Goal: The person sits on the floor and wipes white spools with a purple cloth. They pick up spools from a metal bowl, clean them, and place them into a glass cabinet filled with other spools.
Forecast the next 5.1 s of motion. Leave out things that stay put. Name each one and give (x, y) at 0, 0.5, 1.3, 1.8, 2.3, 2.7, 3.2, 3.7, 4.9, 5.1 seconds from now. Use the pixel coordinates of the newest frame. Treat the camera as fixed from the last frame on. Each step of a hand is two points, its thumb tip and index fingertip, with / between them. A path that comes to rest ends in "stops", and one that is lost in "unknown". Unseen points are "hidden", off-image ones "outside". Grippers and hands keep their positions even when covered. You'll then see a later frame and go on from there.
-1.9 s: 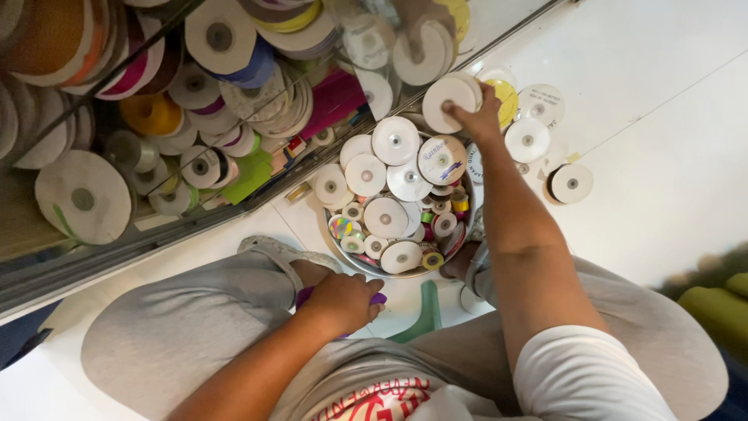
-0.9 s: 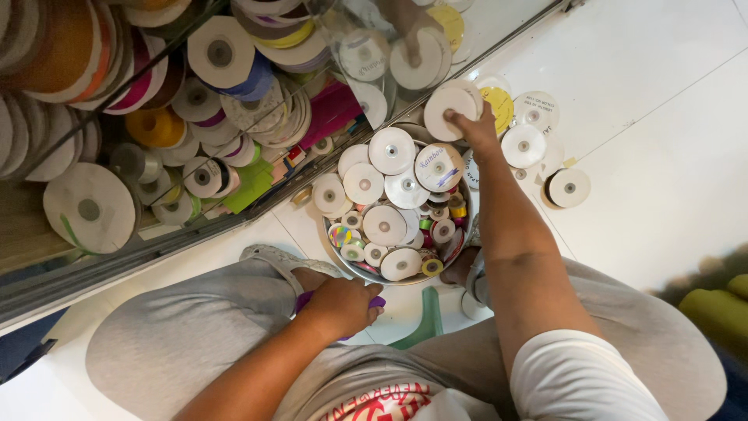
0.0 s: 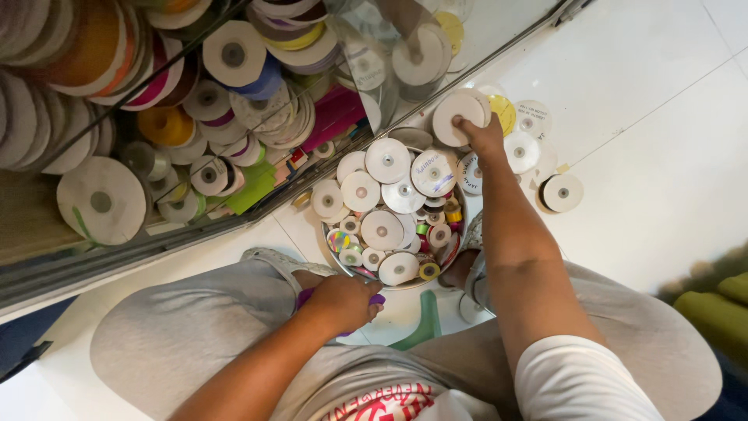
purple cloth: (339, 302) (341, 301) (337, 299) (346, 301) (345, 307) (340, 307) (342, 305) (344, 311) (319, 306) (305, 293)
stack of white spools: (460, 117) (441, 121) (443, 121) (426, 229) (429, 239) stops
stack of yellow and white spools: (497, 115) (497, 115) (497, 115) (497, 115) (497, 115) (474, 119) (451, 127) (435, 144) (340, 270) (340, 270)
white spool with orange ribbon: hidden hidden hidden hidden hidden hidden hidden hidden (398, 265) (378, 297)
white spool with blue ribbon: hidden hidden hidden (455, 126) (455, 126) (456, 122) (438, 126) (431, 143) (336, 283) (336, 283)
left hand: (380, 310)/(380, 293) (380, 310)/(380, 293) (378, 312)/(381, 294) (388, 318)/(394, 300) (385, 326)/(389, 306) (385, 318)/(383, 302) (387, 319)/(386, 301) (392, 330)/(387, 310) (358, 312)/(363, 289) (325, 281)/(334, 249)
right hand: (448, 117)/(477, 117) (432, 132)/(462, 107) (429, 132)/(462, 102) (426, 251)/(413, 204) (435, 208)/(435, 161) (464, 128)/(508, 109) (430, 134)/(456, 118) (438, 148)/(445, 123) (406, 295)/(408, 294) (383, 303)/(384, 292)

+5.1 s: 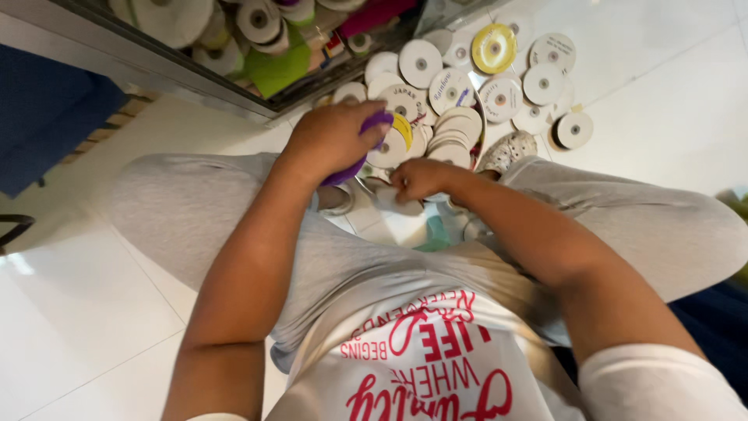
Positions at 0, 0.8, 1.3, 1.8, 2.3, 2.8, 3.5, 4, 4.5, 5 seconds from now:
purple cloth: (354, 150) (435, 57) (411, 41) (396, 104) (414, 88) (353, 30) (405, 118) (395, 119) (403, 112) (396, 117)
white spool with orange ribbon: (399, 198) (459, 39) (437, 44) (425, 32) (424, 20) (436, 47) (445, 5) (451, 18) (454, 18) (440, 21)
left hand: (381, 133)/(387, 110) (395, 24)/outside (423, 58)/outside (345, 32)/(405, 18) (393, 55)/(387, 22) (339, 2)/outside (422, 62)/(422, 52) (421, 68)/(421, 44) (425, 76)/(416, 63) (401, 63)/(401, 49)
right hand: (404, 203)/(403, 195) (436, 40)/outside (432, 40)/outside (424, 37)/outside (425, 51)/outside (424, 67)/(438, 33) (460, 1)/(455, 5) (449, 28)/outside (458, 37)/outside outside

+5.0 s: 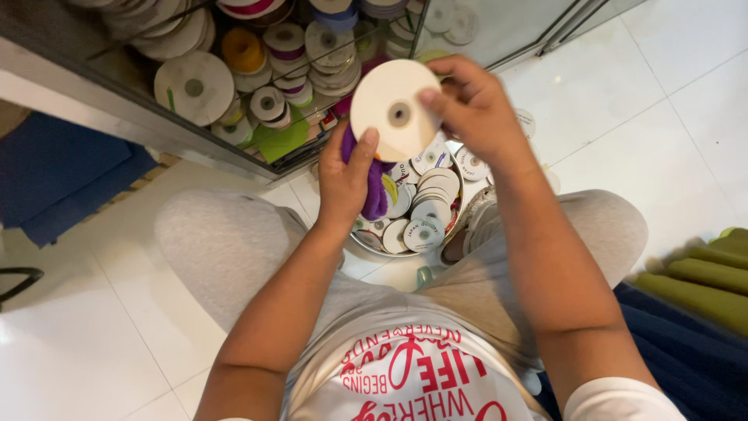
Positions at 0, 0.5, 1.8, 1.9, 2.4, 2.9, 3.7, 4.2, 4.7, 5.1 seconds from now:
purple cloth: (372, 178) (365, 246) (364, 265) (361, 265) (368, 245) (378, 135) (383, 127) (359, 171) (388, 162) (399, 163)
white spool with orange ribbon: (397, 111) (228, 72) (191, 90) stops
white spool with blue ribbon: (368, 204) (368, 204) (368, 204) (371, 205) (365, 211) (391, 130) (402, 136) (397, 158) (402, 157) (416, 158)
left hand: (373, 139)/(374, 129) (439, 256)/(438, 245) (419, 286)/(413, 272) (415, 283)/(409, 271) (395, 243)/(390, 236) (385, 158)/(382, 115) (373, 155)/(390, 109) (325, 135)/(359, 119) (372, 143)/(375, 121) (377, 153)/(385, 120)
right hand: (426, 94)/(425, 75) (263, 70)/(272, 55) (398, 182)/(401, 179) (380, 195)/(381, 182) (364, 212)/(369, 200) (410, 151)/(401, 116) (401, 171)/(394, 136) (392, 166)/(435, 107) (402, 157)/(402, 114) (424, 146)/(403, 124)

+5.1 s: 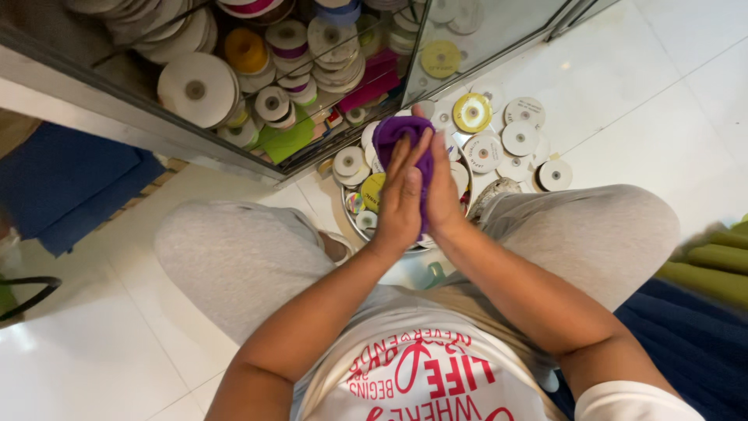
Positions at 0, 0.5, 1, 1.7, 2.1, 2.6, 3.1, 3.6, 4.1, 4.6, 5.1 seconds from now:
purple cloth: (406, 158) (382, 133) (376, 147) (368, 154) (372, 150) (400, 209) (366, 156) (383, 173) (382, 185) (391, 158) (352, 157)
white spool with blue ribbon: (423, 152) (403, 153) (379, 147) (369, 164) (374, 158) (390, 143) (379, 165) (401, 146) (381, 142) (402, 141) (346, 137)
left hand: (383, 148)/(390, 114) (374, 144)/(380, 110) (337, 143)/(377, 128) (319, 139)/(354, 137) (338, 135)/(373, 129) (373, 149)/(393, 157) (349, 151)/(360, 126) (350, 142)/(385, 134) (366, 141)/(379, 132) (359, 143)/(354, 116) (324, 129)/(331, 116)
right hand: (431, 139)/(408, 118) (390, 187)/(402, 134) (357, 224)/(360, 156) (355, 217)/(338, 175) (362, 207)/(350, 157) (381, 163)/(384, 111) (357, 195)/(375, 130) (396, 150)/(418, 92) (374, 171)/(388, 106) (389, 155)/(393, 115) (377, 132)/(369, 118)

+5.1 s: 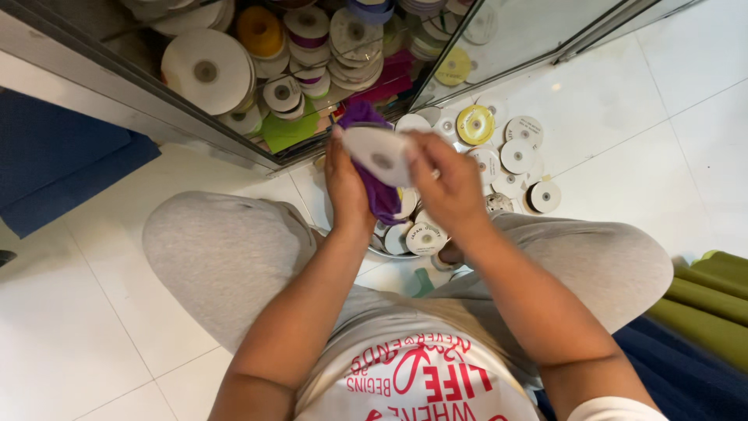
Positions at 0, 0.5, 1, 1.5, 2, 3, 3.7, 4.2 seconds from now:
purple cloth: (372, 170) (432, 201) (433, 201) (384, 178) (385, 166) (390, 167) (401, 195) (415, 157)
white spool with blue ribbon: (381, 157) (230, 58) (192, 76) (204, 72) stops
white spool with printed lettering: hidden hidden hidden (406, 172) (406, 172) (452, 117) (406, 137) (427, 165)
left hand: (348, 138)/(354, 124) (408, 184)/(413, 184) (405, 191)/(417, 189) (352, 156)/(377, 156) (360, 136)/(371, 140) (350, 144)/(386, 136) (379, 161)/(398, 151) (415, 166)/(410, 128)
right hand: (410, 153)/(402, 137) (268, 47)/(260, 35) (229, 68)/(227, 37) (443, 134)/(439, 140) (426, 182)/(426, 179) (457, 124)/(465, 122) (405, 175)/(403, 133) (432, 172)/(418, 141)

